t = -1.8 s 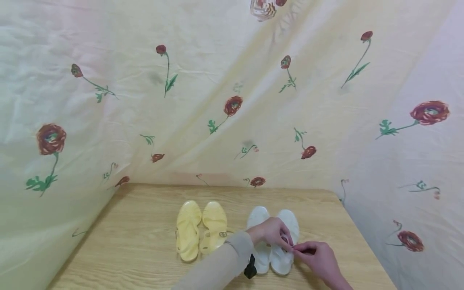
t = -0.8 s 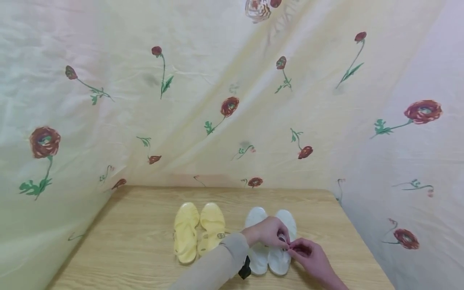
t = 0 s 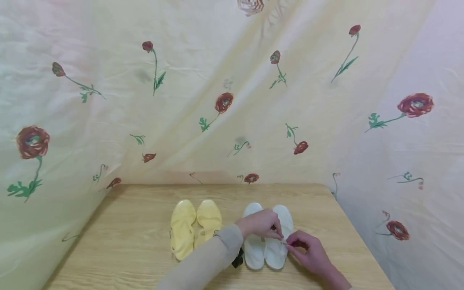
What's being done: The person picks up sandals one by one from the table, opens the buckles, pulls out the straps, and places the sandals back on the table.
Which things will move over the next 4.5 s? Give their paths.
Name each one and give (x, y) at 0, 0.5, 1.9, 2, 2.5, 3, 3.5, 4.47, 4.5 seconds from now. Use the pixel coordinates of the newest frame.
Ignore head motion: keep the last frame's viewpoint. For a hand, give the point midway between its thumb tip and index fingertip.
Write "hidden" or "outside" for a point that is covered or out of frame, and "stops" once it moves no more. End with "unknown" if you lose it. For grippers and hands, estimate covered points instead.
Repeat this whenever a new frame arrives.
left hand: (290, 239) (289, 242) (291, 239) (289, 236) (297, 227) (321, 244) (298, 241) (292, 241) (292, 241)
right hand: (294, 245) (293, 244) (297, 249) (297, 251) (303, 238) (329, 229) (320, 232) (293, 242) (293, 242)

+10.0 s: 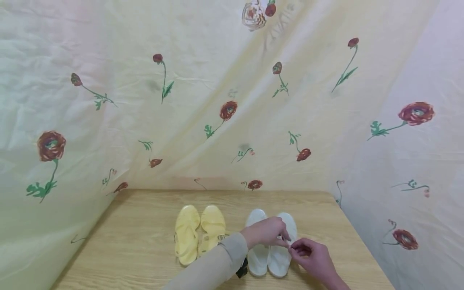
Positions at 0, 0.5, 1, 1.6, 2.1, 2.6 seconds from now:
left hand: (297, 245) (294, 247) (295, 249) (296, 247) (297, 249) (288, 240)

